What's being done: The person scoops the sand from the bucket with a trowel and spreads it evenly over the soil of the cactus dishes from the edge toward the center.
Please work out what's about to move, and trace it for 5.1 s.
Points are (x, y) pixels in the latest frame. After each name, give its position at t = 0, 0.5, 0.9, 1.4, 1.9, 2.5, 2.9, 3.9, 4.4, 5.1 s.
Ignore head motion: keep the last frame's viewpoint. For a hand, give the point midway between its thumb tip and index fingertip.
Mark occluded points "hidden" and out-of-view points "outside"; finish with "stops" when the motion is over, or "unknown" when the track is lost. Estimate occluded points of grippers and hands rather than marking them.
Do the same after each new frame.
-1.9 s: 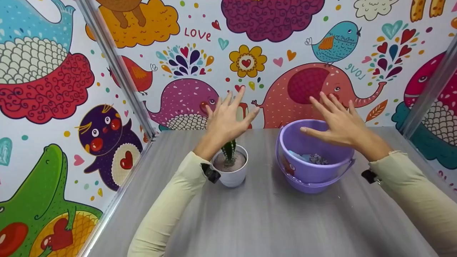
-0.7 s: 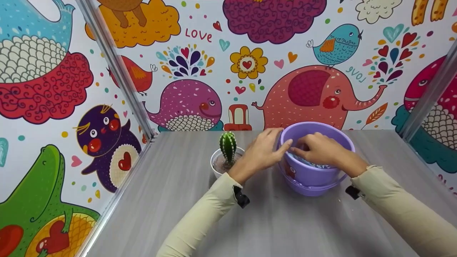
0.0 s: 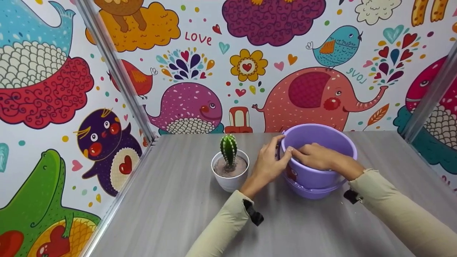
light blue trowel: hidden (314, 145) (324, 151) (320, 158) (319, 158) (315, 161) (315, 161) (310, 160) (311, 154) (314, 147)
right hand: (289, 160) (308, 156) (321, 159) (329, 152) (328, 151) (323, 159) (320, 162) (317, 163) (319, 157) (323, 152)

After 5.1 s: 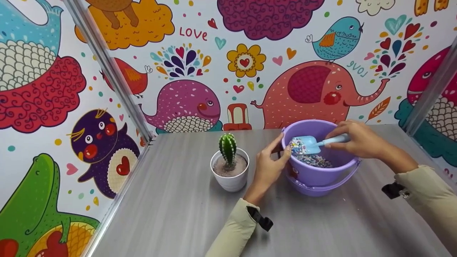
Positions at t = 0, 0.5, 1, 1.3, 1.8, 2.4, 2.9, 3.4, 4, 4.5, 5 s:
light blue trowel: (315, 144) (315, 142) (312, 139) (302, 139) (286, 140) (274, 142) (266, 145) (262, 147) (260, 148) stops
left hand: (287, 144) (287, 144) (280, 138) (273, 130) (230, 120) (221, 143) (231, 161) (232, 166) (229, 165) stops
right hand: (325, 149) (325, 147) (322, 144) (312, 144) (296, 144) (284, 145) (277, 147) (272, 148) (270, 149) stops

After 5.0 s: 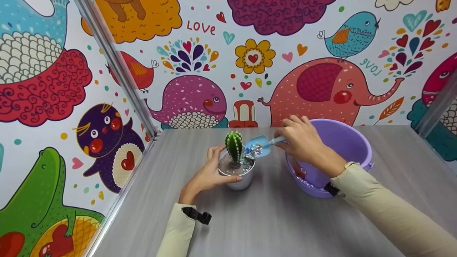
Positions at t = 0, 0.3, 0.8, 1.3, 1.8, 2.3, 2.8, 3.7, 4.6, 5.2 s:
light blue trowel: (265, 145) (264, 144) (262, 142) (260, 141) (262, 144) (260, 146) (262, 143) (297, 132) (328, 145) (328, 153)
left hand: (234, 164) (233, 164) (232, 165) (232, 165) (232, 164) (233, 163) (233, 161) (222, 134) (285, 138) (296, 146)
right hand: (276, 146) (275, 144) (272, 142) (271, 141) (273, 144) (270, 145) (273, 141) (312, 138) (340, 148) (339, 145)

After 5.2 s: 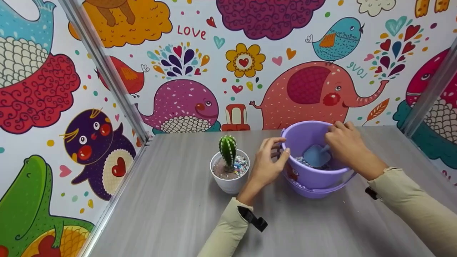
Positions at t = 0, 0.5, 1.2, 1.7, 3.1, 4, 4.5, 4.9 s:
light blue trowel: (319, 154) (317, 158) (315, 161) (309, 158) (316, 146) (308, 141) (293, 142) (282, 145)
left hand: (287, 148) (288, 148) (286, 145) (286, 145) (286, 145) (274, 134) (252, 133) (227, 131)
right hand: (329, 146) (326, 153) (326, 161) (320, 159) (329, 151) (321, 147) (306, 147) (294, 149)

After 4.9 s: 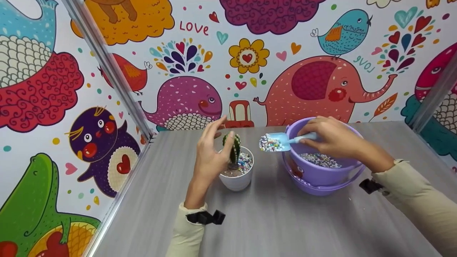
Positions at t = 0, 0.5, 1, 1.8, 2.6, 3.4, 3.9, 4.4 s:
light blue trowel: (286, 142) (275, 146) (272, 148) (265, 152) (267, 149) (265, 152) stops
left hand: (230, 128) (218, 138) (225, 153) (229, 165) stops
right hand: (299, 146) (288, 150) (284, 150) (277, 154) stops

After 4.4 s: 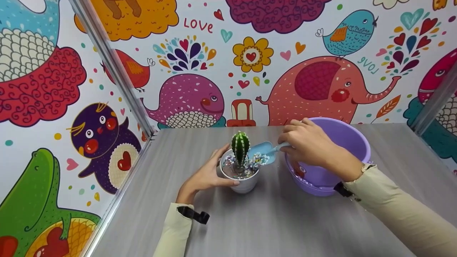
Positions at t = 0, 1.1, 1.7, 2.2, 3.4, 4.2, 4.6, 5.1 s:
light blue trowel: (269, 152) (272, 150) (269, 152) (269, 151) (269, 145) (280, 139) (298, 137) (323, 137)
left hand: (234, 165) (238, 165) (241, 164) (238, 164) (239, 164) (224, 144) (225, 138) (256, 145)
right hand: (281, 152) (283, 149) (280, 150) (280, 150) (280, 143) (295, 143) (312, 145) (338, 145)

